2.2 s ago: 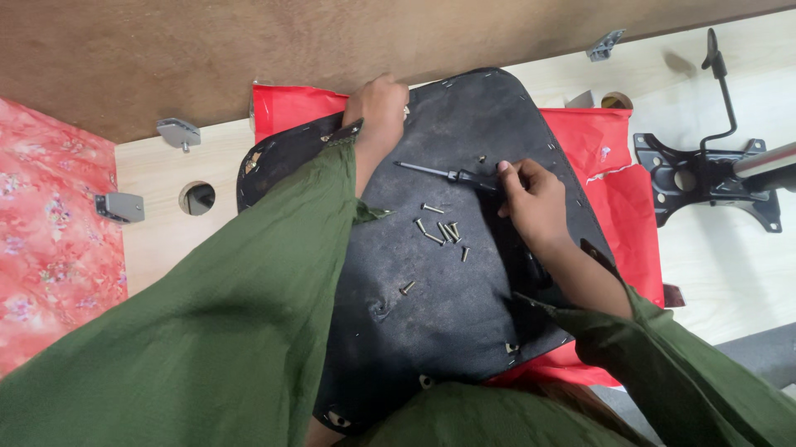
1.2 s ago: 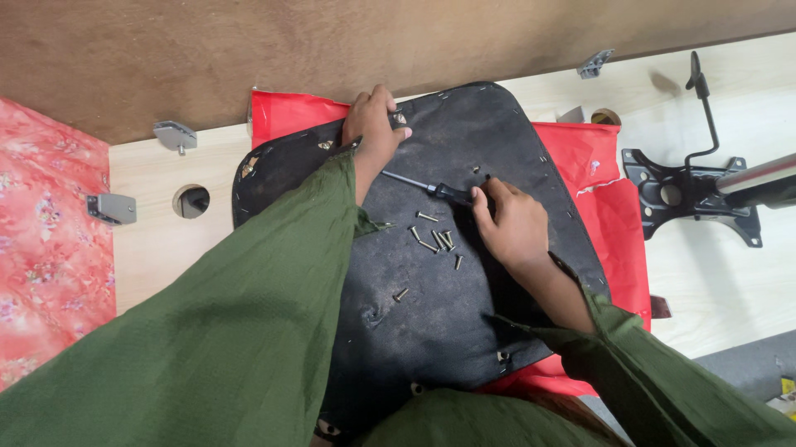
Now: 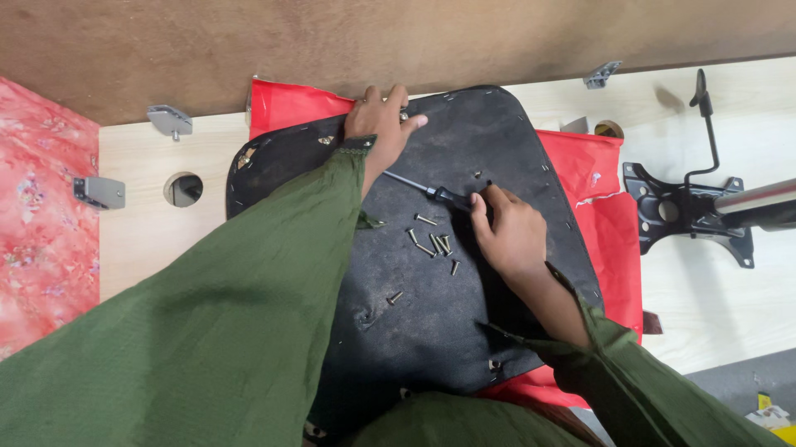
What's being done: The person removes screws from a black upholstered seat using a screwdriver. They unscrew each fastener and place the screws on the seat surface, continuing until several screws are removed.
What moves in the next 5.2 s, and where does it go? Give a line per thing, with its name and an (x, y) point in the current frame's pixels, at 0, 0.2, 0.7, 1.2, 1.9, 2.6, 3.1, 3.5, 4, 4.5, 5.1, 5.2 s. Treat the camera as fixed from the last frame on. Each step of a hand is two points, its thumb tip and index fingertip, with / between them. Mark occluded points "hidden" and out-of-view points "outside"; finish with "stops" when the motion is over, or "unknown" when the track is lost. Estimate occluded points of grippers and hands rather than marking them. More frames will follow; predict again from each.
left hand: (419, 122)/(401, 101) (409, 121)/(403, 109) (419, 118)/(395, 102) (409, 123)/(399, 111) (407, 123)/(406, 114) (411, 128)/(404, 110) (414, 125)/(394, 106) (411, 123)/(408, 111) (419, 109)/(395, 113) (408, 123)/(401, 113) (425, 113)/(393, 117) (427, 113)/(394, 103)

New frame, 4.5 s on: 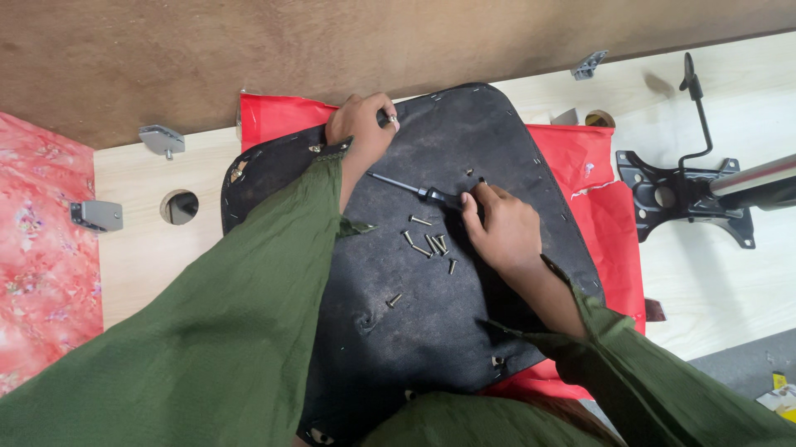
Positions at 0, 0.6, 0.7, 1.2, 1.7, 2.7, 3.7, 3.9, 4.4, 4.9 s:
left hand: (396, 125)/(388, 115) (412, 114)/(380, 120) (413, 114)/(380, 106) (402, 122)/(386, 120) (402, 129)/(387, 111) (417, 124)/(383, 113) (407, 114)/(387, 117) (412, 129)/(380, 102) (396, 121)/(393, 113) (391, 125)/(387, 110)

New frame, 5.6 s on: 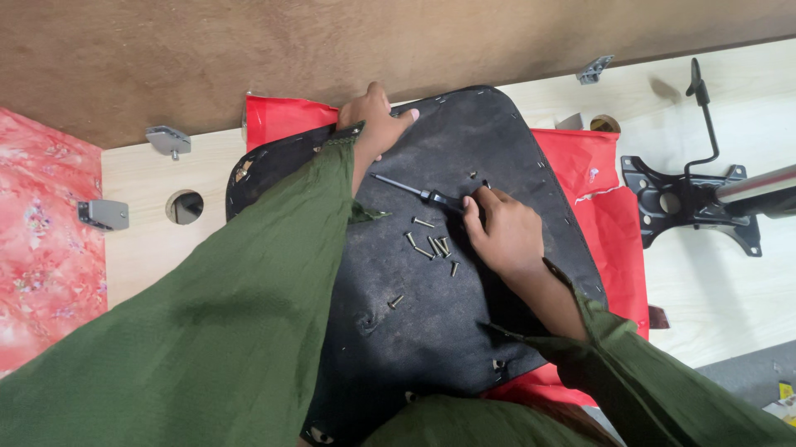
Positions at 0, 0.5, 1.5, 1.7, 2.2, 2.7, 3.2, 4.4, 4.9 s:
left hand: (411, 116)/(382, 111) (396, 122)/(391, 111) (398, 125)/(393, 118) (403, 123)/(393, 124) (404, 107)/(390, 122) (418, 118)/(384, 106) (397, 124)/(401, 109) (408, 121)/(392, 102) (393, 125)/(394, 122)

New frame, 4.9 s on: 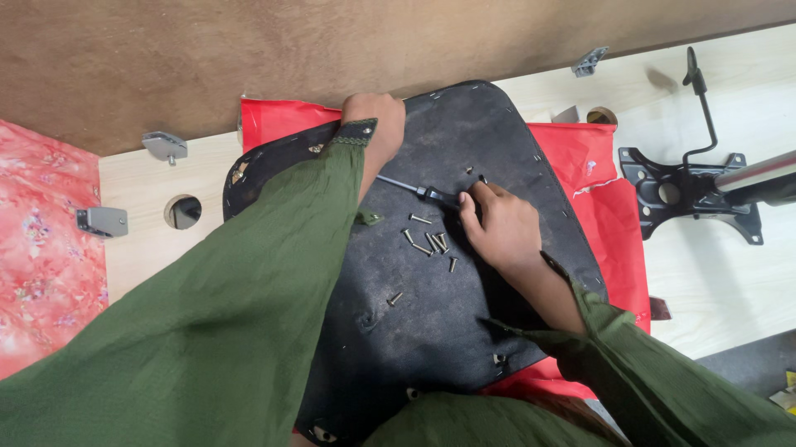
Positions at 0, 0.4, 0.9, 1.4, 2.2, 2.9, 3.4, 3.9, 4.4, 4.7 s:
black-handled screwdriver: (439, 197) (441, 197) (442, 196) (447, 199) (445, 198) (363, 132) (309, 108) (309, 103) (316, 91) (321, 85)
silver screw: hidden hidden (397, 174) (387, 231) stops
left hand: (387, 124)/(389, 121) (395, 117)/(383, 122) (396, 174)/(391, 170) (388, 231)/(384, 220) (300, 255)/(268, 223) (319, 278)/(302, 242) (319, 275)/(303, 236) stops
right hand: (463, 197)/(477, 203) (465, 196)/(478, 203) (467, 195)/(482, 203) (475, 191)/(487, 205) (467, 195)/(481, 201) (371, 131)/(374, 108) (317, 97)/(302, 84) (319, 93)/(302, 76) (323, 68)/(309, 57) (324, 67)/(315, 53)

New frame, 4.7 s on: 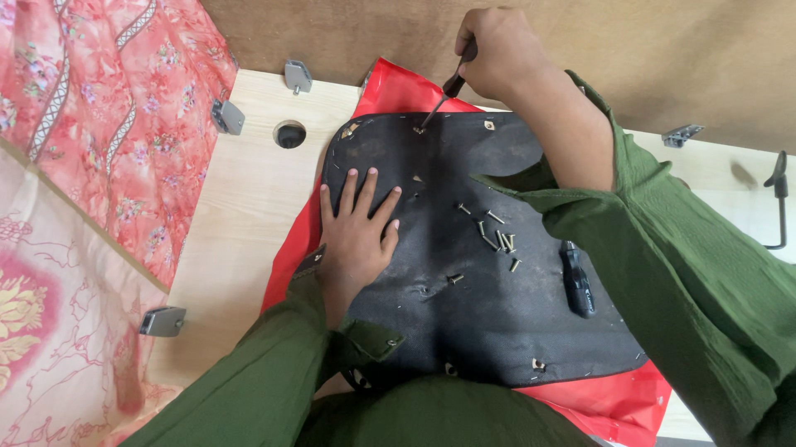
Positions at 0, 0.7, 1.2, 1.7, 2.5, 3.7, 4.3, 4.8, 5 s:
black-handled screwdriver: (458, 77) (435, 82) (440, 75) (434, 85) (435, 80) (440, 80) stops
right hand: (467, 64)/(465, 50) (448, 72)/(437, 66) (445, 69)/(438, 43) (430, 55)/(440, 33) (437, 65)/(441, 47) (447, 58)/(443, 46) (451, 60)/(445, 54) (456, 61)/(446, 48) (458, 63)/(447, 49)

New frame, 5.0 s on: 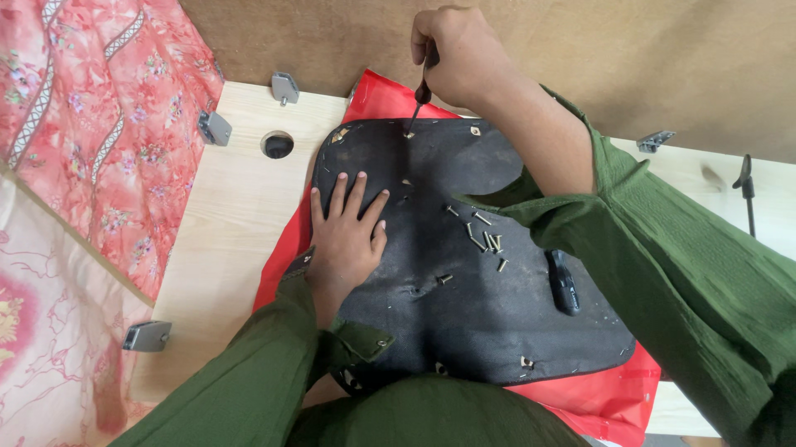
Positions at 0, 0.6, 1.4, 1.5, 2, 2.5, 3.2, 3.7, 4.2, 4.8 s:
black-handled screwdriver: (424, 86) (426, 82) (433, 83) (436, 83) (424, 89) (418, 97) (415, 92) (419, 91) (433, 102) (422, 90)
right hand: (439, 70)/(428, 57) (441, 62)/(428, 53) (449, 62)/(438, 52) (453, 61)/(444, 52) (436, 76)/(424, 66) (415, 71)/(421, 60) (424, 85)/(416, 78) (417, 77)/(421, 52) (430, 73)/(438, 59) (429, 68)/(426, 56)

